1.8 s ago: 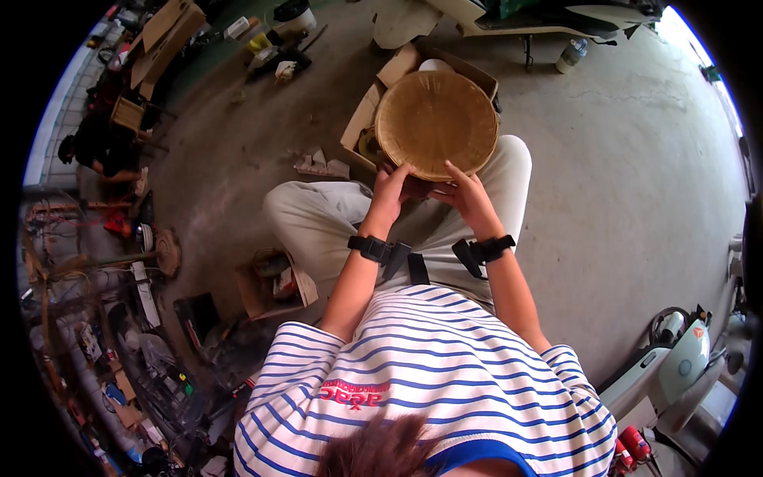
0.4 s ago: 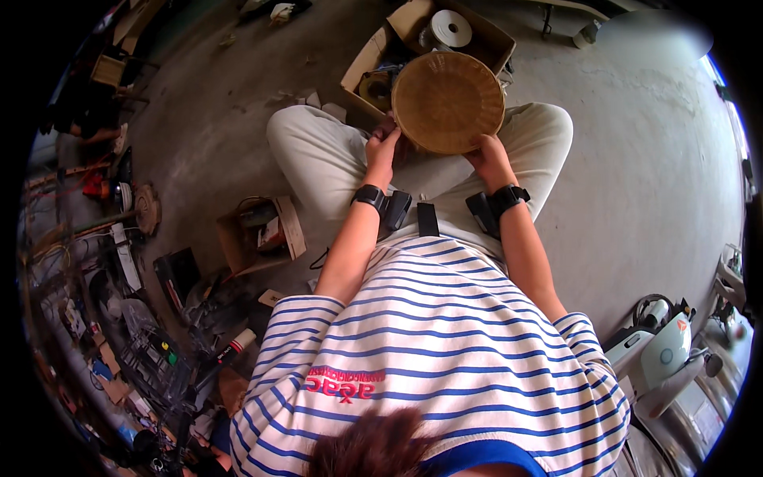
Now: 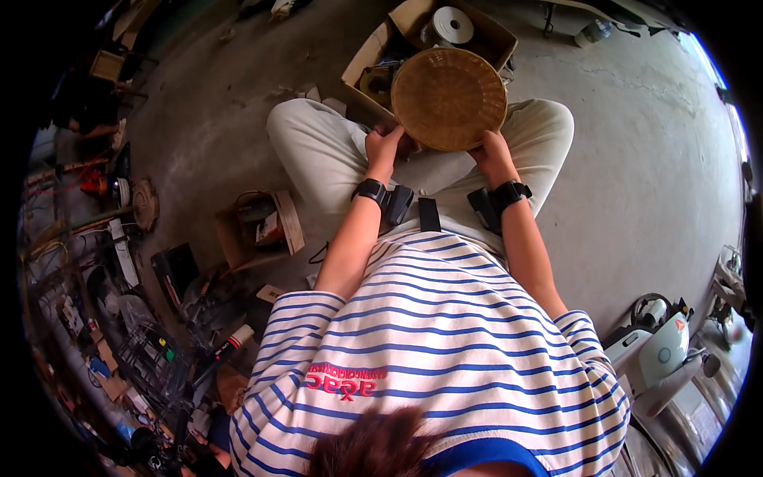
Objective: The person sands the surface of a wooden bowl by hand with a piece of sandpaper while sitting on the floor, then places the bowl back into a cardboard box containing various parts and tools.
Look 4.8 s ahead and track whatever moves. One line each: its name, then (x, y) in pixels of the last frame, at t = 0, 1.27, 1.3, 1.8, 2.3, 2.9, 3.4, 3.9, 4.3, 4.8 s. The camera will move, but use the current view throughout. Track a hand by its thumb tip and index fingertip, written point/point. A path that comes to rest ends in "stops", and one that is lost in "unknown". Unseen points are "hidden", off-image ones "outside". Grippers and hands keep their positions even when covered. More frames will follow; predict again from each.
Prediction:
woven wicker bowl: (448, 99) (445, 91) (446, 91) (440, 93) (439, 95) (459, 83) (396, 123) (404, 103) (411, 103) (410, 104)
maroon cloth: (404, 144) (407, 146) (409, 145) hidden hidden (409, 133) (426, 157) hidden hidden hidden
left hand: (405, 125)/(404, 126) (391, 118)/(402, 118) (390, 118)/(403, 118) (401, 120)/(407, 112) (404, 126)/(406, 124) (399, 119)/(410, 117) (400, 137)/(424, 119) (412, 138)/(416, 123) (422, 147)/(425, 130) (421, 146)/(422, 130)
right hand: (475, 134)/(474, 115) (471, 130)/(465, 126) (472, 130)/(466, 126) (469, 128)/(466, 123) (470, 129)/(467, 124) (481, 122)/(482, 110) (439, 135)/(431, 106) (443, 125)/(443, 104) (450, 115)/(456, 109) (453, 115)/(454, 111)

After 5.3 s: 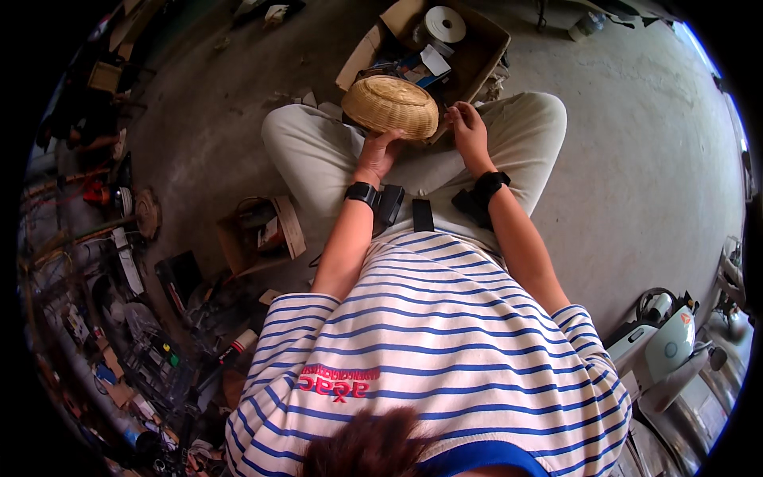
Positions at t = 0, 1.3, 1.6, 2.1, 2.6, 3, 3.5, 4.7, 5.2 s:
woven wicker bowl: (390, 106) (420, 119) (415, 115) (414, 116) (415, 116) (425, 114) (418, 117) (456, 95) (465, 48)
maroon cloth: hidden hidden hidden hidden hidden hidden hidden (361, 68) (305, 47)
left hand: (400, 133)/(397, 116) (424, 162)/(426, 152) (422, 159)/(423, 151) (420, 157)/(421, 152) (420, 159)/(421, 153) (422, 161)/(423, 151) (408, 140)/(409, 126) (349, 47)/(362, 64) (284, 28)/(300, 32)
right hand: (452, 107)/(450, 106) (436, 120)/(435, 114) (436, 123)/(433, 113) (438, 126)/(433, 119) (434, 124)/(434, 117) (440, 116)/(443, 118) (454, 114)/(448, 116) (462, 71)/(463, 63) (460, 76)/(467, 59)

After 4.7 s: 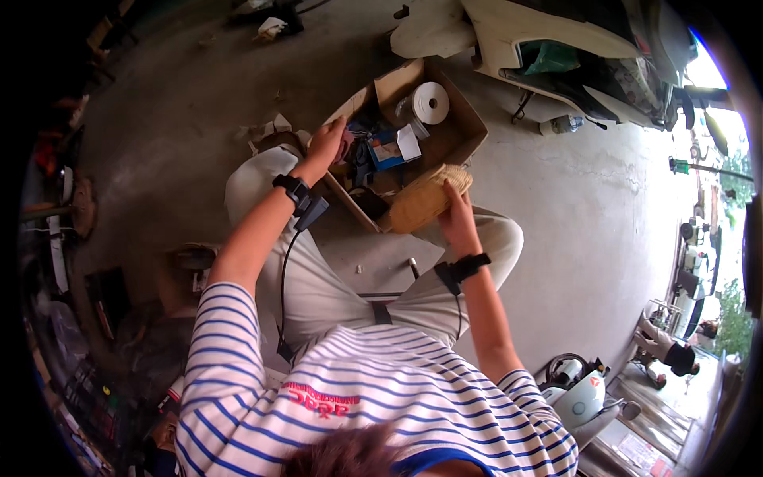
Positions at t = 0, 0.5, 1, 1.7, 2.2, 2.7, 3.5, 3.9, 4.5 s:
woven wicker bowl: (427, 199) (442, 131) stops
maroon cloth: (343, 145) (298, 108) (307, 103) (323, 112) (354, 211) (346, 224) (332, 248) (334, 248) (339, 250)
small blue cardboard box: (393, 147) (393, 147) (389, 147) (411, 155) (411, 196) (405, 224) (409, 219) (409, 227) (402, 226)
left hand: (340, 118)/(346, 139) (283, 74)/(298, 86) (297, 77)/(307, 92) (319, 76)/(325, 91) (384, 160)/(378, 139) (367, 203)/(363, 199) (328, 221)/(322, 218) (331, 222)/(326, 220) (342, 222)/(339, 221)
right hand: (444, 186)/(446, 174) (429, 162)/(442, 145) (399, 152)/(417, 132) (448, 159)/(447, 159) (467, 227)/(464, 220) (454, 239)/(449, 231) (460, 230)/(460, 225) (460, 224)/(459, 221) (439, 223)/(436, 211)

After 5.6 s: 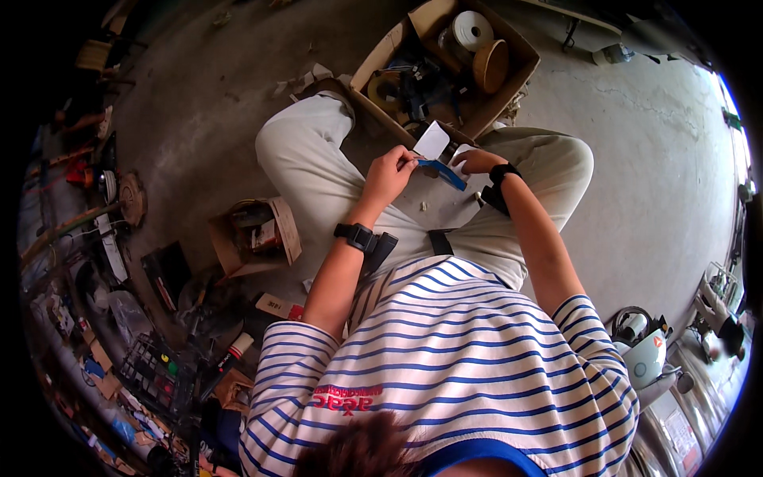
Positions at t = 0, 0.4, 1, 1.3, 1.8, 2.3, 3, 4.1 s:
maroon cloth: hidden hidden hidden hidden hidden (409, 175) (391, 159) (406, 162)
small blue cardboard box: (442, 157) (440, 160) (447, 136) (445, 135) (452, 125) (458, 108) (446, 109) (456, 119)
black and silver motor assembly: hidden hidden hidden hidden hidden hidden (424, 90) (438, 100)
right hand: (459, 173)/(451, 164) (461, 205)/(440, 169) (462, 151)/(465, 152) (461, 150)/(464, 154) (466, 144)/(464, 140) (454, 134)/(462, 129) (430, 130)/(429, 134) (439, 103)/(441, 108)

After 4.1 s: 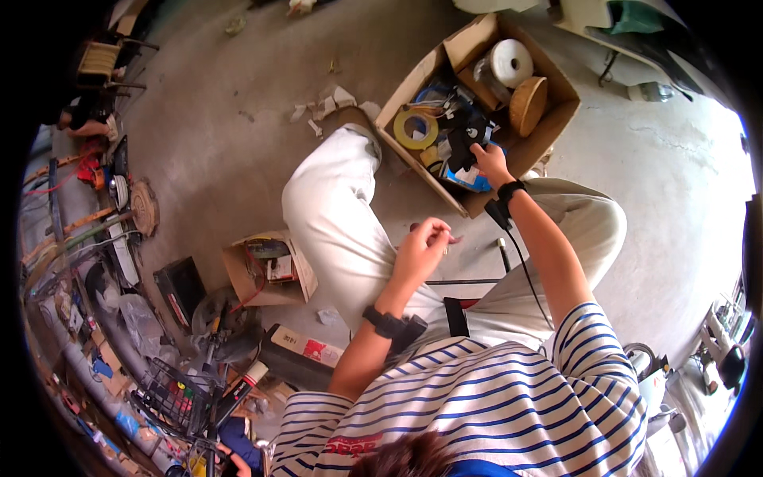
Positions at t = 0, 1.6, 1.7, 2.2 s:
maroon cloth: (434, 233) (496, 230) (485, 234) (538, 205)
black and silver motor assembly: (467, 140) (473, 199) (476, 201) (449, 182)
left hand: (443, 232)/(444, 228) (460, 203)/(471, 196) (464, 207)/(472, 196) (454, 196)/(448, 180)
right hand: (468, 144)/(470, 149) (489, 230)/(482, 211) (492, 219)/(490, 216) (569, 197)/(549, 177)

